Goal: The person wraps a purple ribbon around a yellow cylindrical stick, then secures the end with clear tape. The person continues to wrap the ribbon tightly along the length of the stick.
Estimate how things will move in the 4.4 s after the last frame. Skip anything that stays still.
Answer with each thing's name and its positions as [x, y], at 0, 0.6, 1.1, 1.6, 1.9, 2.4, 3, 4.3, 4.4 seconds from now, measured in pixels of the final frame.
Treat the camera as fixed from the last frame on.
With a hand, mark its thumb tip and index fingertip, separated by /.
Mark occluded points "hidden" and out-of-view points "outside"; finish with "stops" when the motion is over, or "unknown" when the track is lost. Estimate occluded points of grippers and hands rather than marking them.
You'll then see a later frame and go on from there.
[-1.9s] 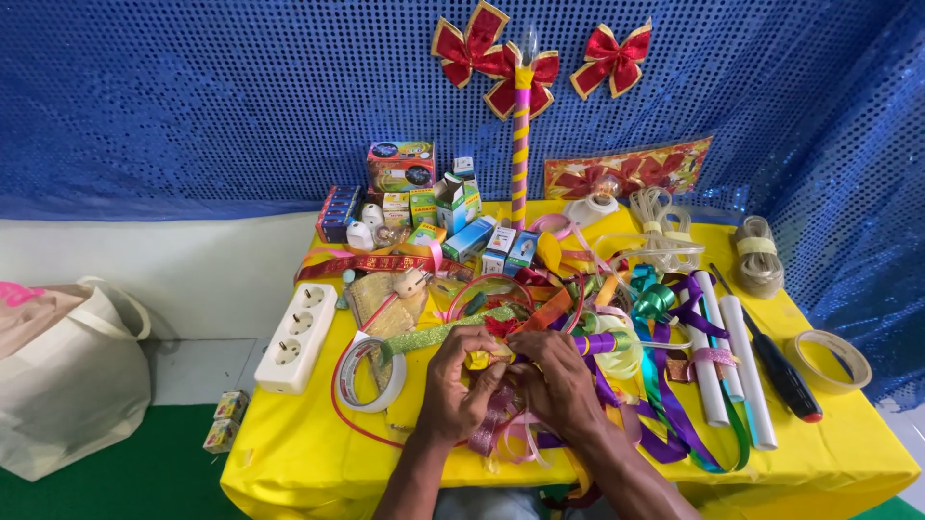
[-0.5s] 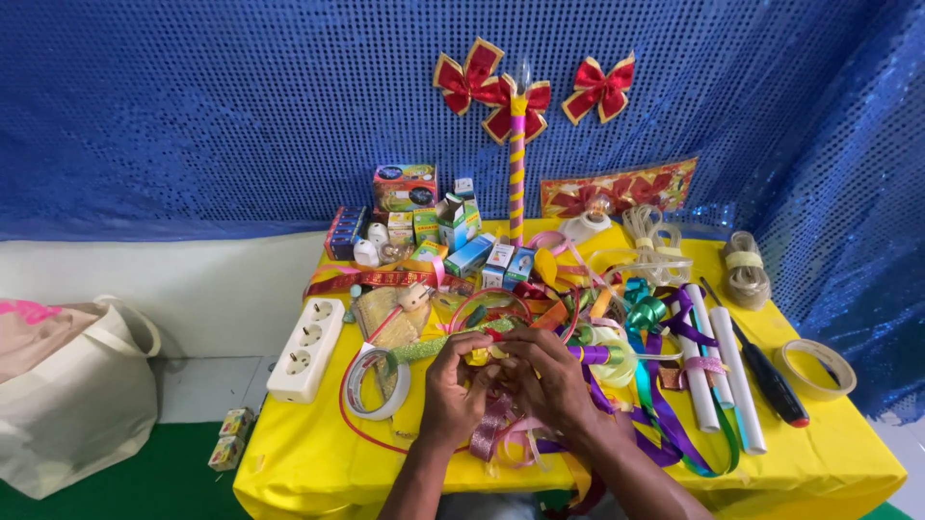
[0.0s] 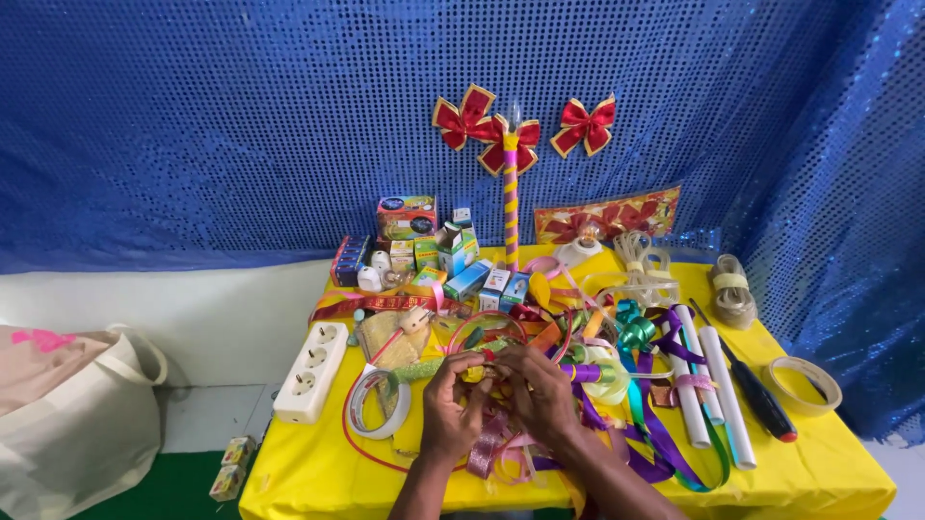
right hand: [509, 368]/[500, 365] [495, 385]/[494, 371] [486, 393]/[486, 367] [491, 390]/[494, 387] [494, 386]/[507, 363] [499, 382]/[500, 368] stops

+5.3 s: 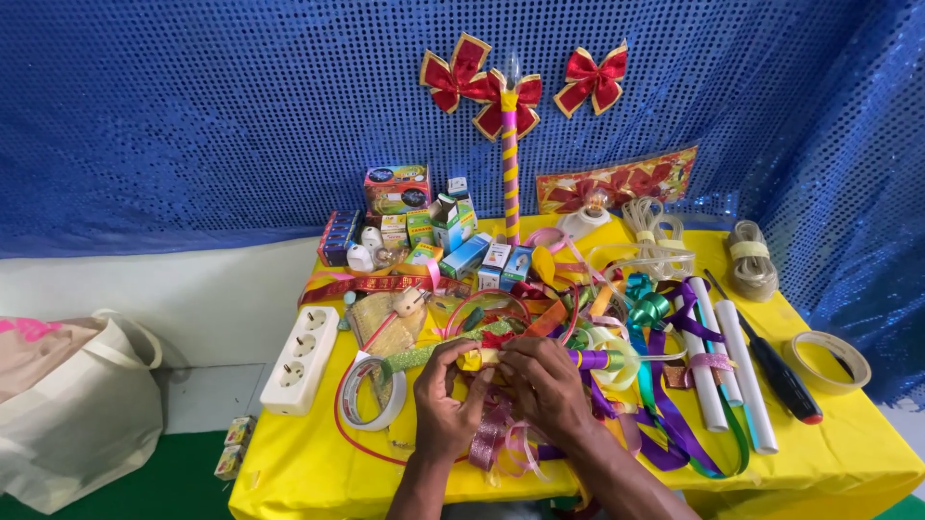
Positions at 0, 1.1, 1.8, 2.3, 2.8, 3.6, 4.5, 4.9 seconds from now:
left hand: [489, 372]/[478, 347] [493, 373]/[481, 348] [489, 369]/[477, 345] [490, 371]/[476, 349] [489, 371]/[475, 349] [486, 367]/[478, 349] [483, 365]/[478, 352] [473, 363]/[472, 353]

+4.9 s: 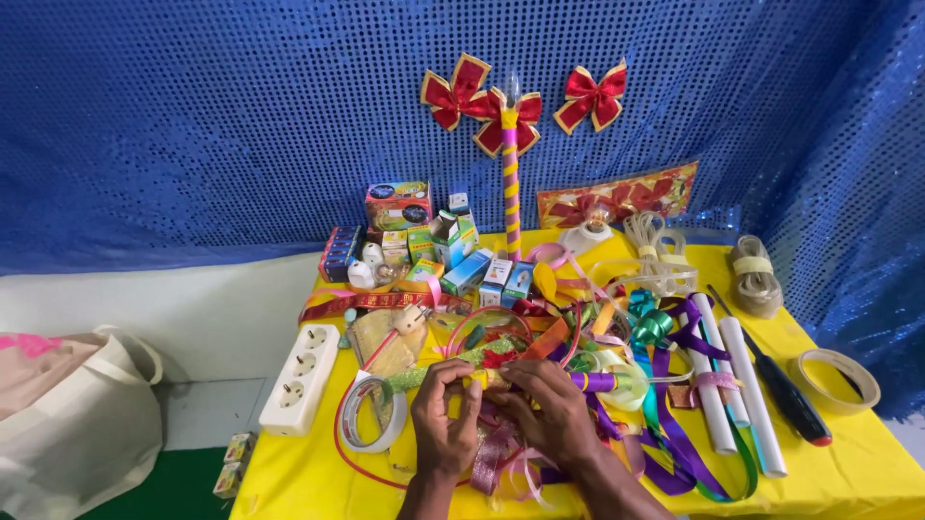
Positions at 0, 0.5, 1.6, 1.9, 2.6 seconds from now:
left hand: [475, 383]/[473, 372] [476, 386]/[472, 383] [486, 391]/[473, 392] [489, 392]/[475, 386] [476, 390]/[465, 388]

